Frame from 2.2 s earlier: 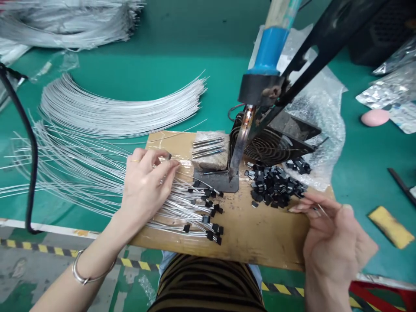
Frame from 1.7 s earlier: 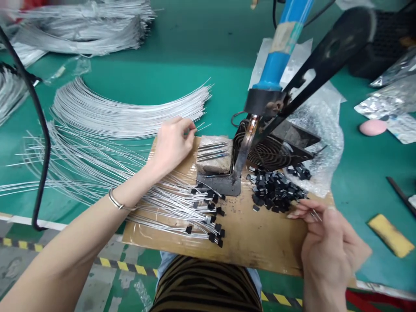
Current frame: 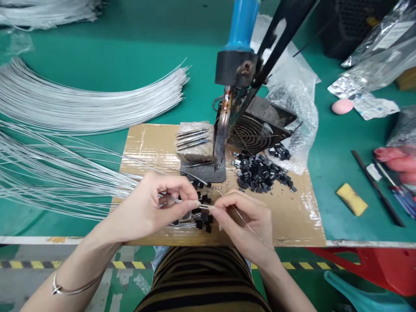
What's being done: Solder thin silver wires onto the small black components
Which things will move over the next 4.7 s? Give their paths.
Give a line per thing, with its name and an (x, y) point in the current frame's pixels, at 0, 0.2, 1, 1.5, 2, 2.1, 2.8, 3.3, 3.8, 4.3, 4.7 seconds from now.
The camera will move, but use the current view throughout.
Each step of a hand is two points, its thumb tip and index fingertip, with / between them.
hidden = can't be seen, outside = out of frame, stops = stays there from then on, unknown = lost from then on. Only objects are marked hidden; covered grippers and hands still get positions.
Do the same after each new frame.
thin solder wire: (246, 223) (240, 218) (250, 224) (255, 214) (248, 214) stops
thin silver wires: (170, 200) (174, 199) (198, 214) (179, 198) (181, 197) (181, 197) (185, 200) (186, 199) stops
left hand: (198, 202)/(192, 212) (200, 204)/(199, 210) (212, 215)/(212, 223) (203, 194)/(201, 205) (205, 193)/(202, 203) (204, 194)/(202, 204) (204, 198)/(202, 210) (202, 196)/(203, 205) (203, 195)/(205, 201) (203, 194)/(203, 198) (204, 195)/(205, 202)
right hand: (209, 208)/(214, 218) (212, 207)/(215, 220) (225, 213)/(226, 226) (229, 191)/(221, 193) (213, 198)/(209, 195) (214, 198)/(210, 195) (215, 197)/(212, 202) (217, 194)/(213, 196) (218, 192)/(213, 195) (214, 195)/(211, 194) (215, 196)/(212, 196)

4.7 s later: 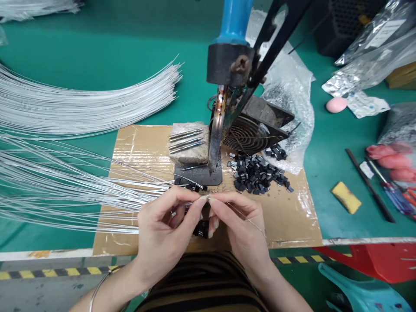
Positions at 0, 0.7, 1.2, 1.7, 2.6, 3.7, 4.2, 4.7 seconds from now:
thin solder wire: (247, 218) (249, 215) (250, 216) (257, 204) (271, 215) (251, 215) (246, 212) (245, 212)
thin silver wires: (182, 204) (183, 207) (185, 205) (185, 202) (187, 201) (189, 202) (187, 189) (186, 182)
small black component: hidden hidden hidden hidden (238, 191) (214, 196) (215, 183) (214, 177)
left hand: (200, 201)/(201, 208) (200, 204)/(201, 212) (201, 202)/(202, 205) (201, 197)/(202, 196) (200, 197)/(201, 199) (207, 200)/(211, 206) (207, 186)/(206, 191) (206, 178)/(205, 182)
right hand: (211, 203)/(208, 202) (214, 203)/(212, 208) (217, 200)/(212, 202) (271, 188)/(237, 193) (241, 195)/(237, 191) (223, 192)/(216, 191) (238, 194)/(234, 197) (225, 188)/(231, 201)

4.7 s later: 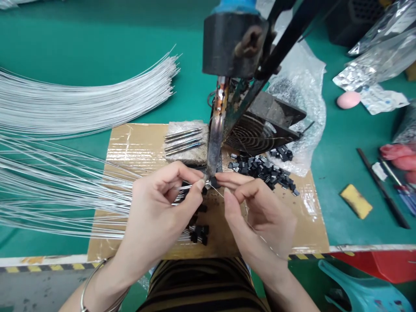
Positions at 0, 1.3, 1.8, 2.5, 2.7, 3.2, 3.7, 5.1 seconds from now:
right hand: (226, 195)/(232, 210) (224, 194)/(229, 209) (223, 196)/(226, 208) (222, 196)/(224, 206) (222, 195)/(225, 206) (221, 196)/(223, 205) (221, 197)/(223, 207) (219, 193)/(221, 201)

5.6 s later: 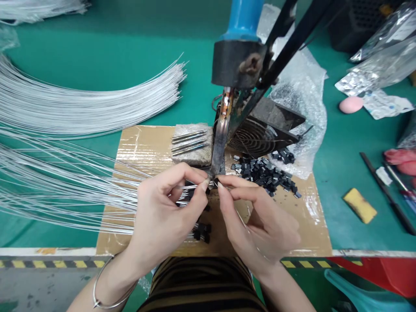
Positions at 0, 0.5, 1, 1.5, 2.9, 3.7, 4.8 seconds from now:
thin solder wire: (244, 225) (245, 224) (245, 224) (244, 225) (312, 209) (295, 215) (244, 226)
thin silver wires: hidden hidden hidden hidden (99, 134) (115, 174) (173, 212)
left hand: (205, 185)/(209, 189) (208, 184)/(208, 188) (207, 184)/(207, 189) (206, 185)/(208, 189) (150, 123)/(150, 123) (151, 165)/(151, 169) (192, 213)/(199, 212)
right hand: (222, 191)/(223, 198) (222, 191)/(223, 196) (222, 190)/(223, 196) (222, 190)/(222, 197) (331, 190)/(285, 185) (299, 198)/(270, 197) (211, 215)/(215, 229)

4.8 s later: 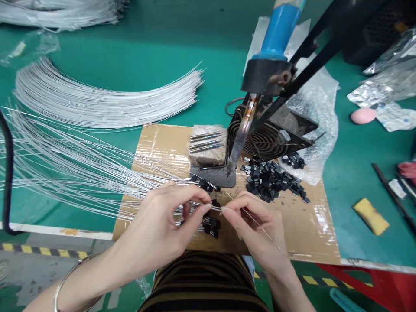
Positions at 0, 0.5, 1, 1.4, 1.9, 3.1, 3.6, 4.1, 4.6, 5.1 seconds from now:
thin solder wire: (255, 221) (263, 203) (259, 222) (254, 213) (255, 214) (259, 213) (262, 215) (257, 214) (258, 213) (261, 211)
thin silver wires: (188, 203) (192, 198) (195, 195) (195, 196) (197, 196) (198, 198) (199, 198) (197, 194) (199, 195) (200, 197)
left hand: (206, 206)/(212, 205) (214, 196)/(210, 206) (214, 195)/(212, 203) (214, 196)/(212, 197) (213, 196)/(212, 202) (213, 198)/(215, 203) (212, 196)/(214, 201) (213, 193)/(214, 197) (213, 196)/(215, 199) (214, 197)/(215, 199)
right hand: (224, 208)/(226, 222) (278, 192)/(237, 191) (231, 197)/(220, 198) (226, 198)/(220, 195) (227, 199)/(221, 195) (230, 197)/(224, 200) (230, 193)/(224, 197) (226, 195)/(223, 194) (228, 197)/(224, 196) (233, 195)/(228, 200)

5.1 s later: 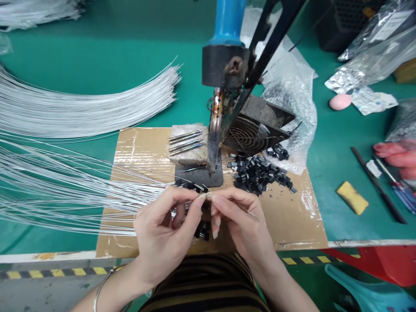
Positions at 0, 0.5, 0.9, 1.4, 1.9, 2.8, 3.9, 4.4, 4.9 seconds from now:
thin solder wire: (244, 211) (245, 213) (281, 210) (264, 223) (271, 206) (255, 210) (250, 214) stops
thin silver wires: (182, 204) (183, 203) (177, 196) (176, 198) (182, 199) (188, 201) (188, 185) (188, 183) (186, 181)
small black component: hidden hidden hidden (238, 184) (236, 187) (214, 197) (213, 180) (215, 179) (213, 175)
left hand: (198, 201)/(199, 203) (197, 201)/(199, 203) (194, 190)/(194, 188) (193, 194)/(195, 194) (197, 194)/(199, 197) (206, 198)/(207, 201) (206, 181)/(204, 187) (205, 181)/(204, 185) (204, 177)/(204, 181)
right hand: (215, 198)/(211, 203) (211, 197)/(207, 198) (255, 187)/(248, 182) (239, 183)/(237, 180) (238, 186)/(237, 186) (218, 191)/(219, 194) (232, 190)/(235, 207) (227, 187)/(235, 205) (224, 186)/(233, 204)

